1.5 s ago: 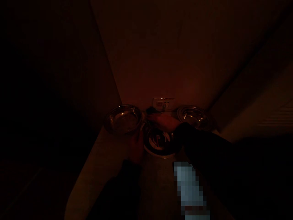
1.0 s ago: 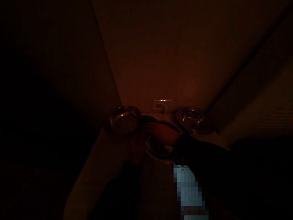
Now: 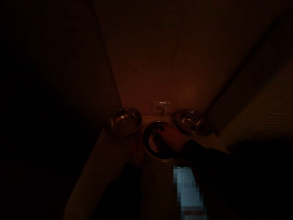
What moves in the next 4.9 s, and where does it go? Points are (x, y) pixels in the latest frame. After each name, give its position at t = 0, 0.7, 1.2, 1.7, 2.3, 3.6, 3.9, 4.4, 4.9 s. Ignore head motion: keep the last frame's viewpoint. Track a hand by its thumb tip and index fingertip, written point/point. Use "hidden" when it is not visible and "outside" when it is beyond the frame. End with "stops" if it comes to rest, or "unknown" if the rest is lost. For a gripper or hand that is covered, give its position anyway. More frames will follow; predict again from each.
stainless steel bowl: (161, 141) (161, 141) (162, 142) (164, 142) (163, 142) (194, 144) (194, 144) (194, 144) (202, 137)
dark cleaning cloth: (161, 141) (153, 139) (155, 148) (150, 136) (173, 124) (248, 185) (259, 166) (285, 171) (233, 144)
left hand: (142, 133)/(146, 133) (140, 134)/(145, 134) (140, 135)/(146, 136) (141, 134)/(145, 133) (141, 134)/(146, 133) (227, 150)/(232, 146) (242, 162)/(218, 145) (287, 146)/(274, 130) (213, 106)/(218, 113)
right hand: (159, 135)/(155, 133) (152, 137)/(146, 134) (152, 146)/(148, 142) (149, 130)/(146, 125) (177, 133)/(170, 132) (270, 156)/(243, 122) (291, 151)/(266, 128) outside/(269, 129) (248, 126)/(229, 122)

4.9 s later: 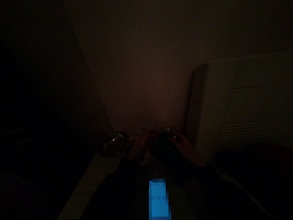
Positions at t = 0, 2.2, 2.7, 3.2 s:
stainless steel bowl: (143, 147) (140, 142) (136, 127) (136, 127)
dark cleaning cloth: (165, 150) hidden (158, 134) (152, 132)
left hand: (148, 128)/(156, 131) (132, 134)/(134, 136) (133, 121)/(137, 123) (132, 122)/(136, 124)

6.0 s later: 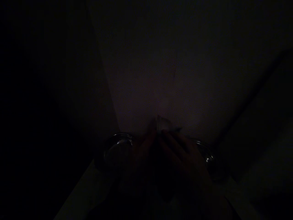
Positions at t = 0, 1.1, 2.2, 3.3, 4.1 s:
dark cleaning cloth: (168, 166) (162, 164) (164, 161) (164, 163) (164, 164)
right hand: (168, 152)/(157, 139) (166, 153)/(158, 139) (169, 155)/(159, 142) (165, 156)/(155, 146) (163, 158)/(154, 149)

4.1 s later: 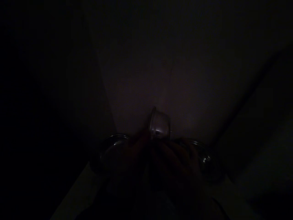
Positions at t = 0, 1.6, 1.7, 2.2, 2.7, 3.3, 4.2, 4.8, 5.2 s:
stainless steel bowl: (159, 128) (158, 133) (156, 133) (156, 131) (157, 131) (155, 133) stops
dark cleaning cloth: (159, 166) (163, 175) (161, 174) (161, 172) (161, 171) (161, 171) (164, 171) (161, 170) (161, 168)
right hand: (158, 161)/(150, 151) (160, 157)/(153, 145) (159, 160)/(151, 150) (160, 159)/(152, 145) (162, 155)/(155, 142) (163, 157)/(155, 145) (166, 155)/(159, 141) (165, 155)/(158, 143) (168, 154)/(159, 141)

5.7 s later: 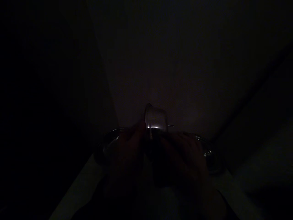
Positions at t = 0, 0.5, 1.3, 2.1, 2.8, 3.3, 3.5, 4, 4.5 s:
stainless steel bowl: (156, 125) (156, 125) (159, 126) (165, 126) (166, 127) (166, 126) (165, 129) (164, 127) (163, 126)
dark cleaning cloth: (164, 160) (164, 160) (162, 161) (160, 162) (159, 165) (160, 163) (164, 169) (161, 166) (160, 161)
left hand: (147, 121)/(148, 125) (148, 121)/(149, 125) (152, 124)/(153, 128) (155, 126)/(156, 129) (159, 128)/(160, 133) (156, 127)/(157, 132) (162, 132)/(163, 135) (157, 127)/(156, 134) (157, 126)/(158, 131)
right hand: (169, 150)/(158, 137) (168, 150)/(160, 138) (165, 150)/(157, 137) (164, 152)/(156, 138) (168, 149)/(160, 135) (165, 151)/(158, 137) (169, 146)/(163, 131) (166, 149)/(158, 136) (162, 151)/(155, 139)

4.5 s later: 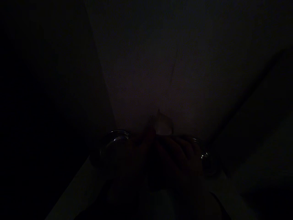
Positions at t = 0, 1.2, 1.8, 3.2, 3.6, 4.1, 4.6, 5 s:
stainless steel bowl: (163, 129) (162, 128) (164, 127) (163, 129) (171, 131) (172, 132) (168, 129) (166, 128)
dark cleaning cloth: (160, 164) (160, 163) (162, 164) (158, 166) (167, 169) (165, 170) (159, 165) (160, 164)
left hand: (157, 128)/(158, 133) (152, 128)/(153, 133) (150, 126)/(153, 132) (153, 126)/(157, 132) (167, 136)/(168, 140) (164, 136)/(167, 139) (158, 131)/(160, 136) (157, 129)/(159, 135)
right hand: (162, 154)/(155, 142) (162, 157)/(155, 145) (168, 153)/(161, 139) (160, 157)/(153, 146) (173, 145)/(168, 131) (172, 147)/(167, 132) (165, 152)/(158, 139) (164, 153)/(158, 141)

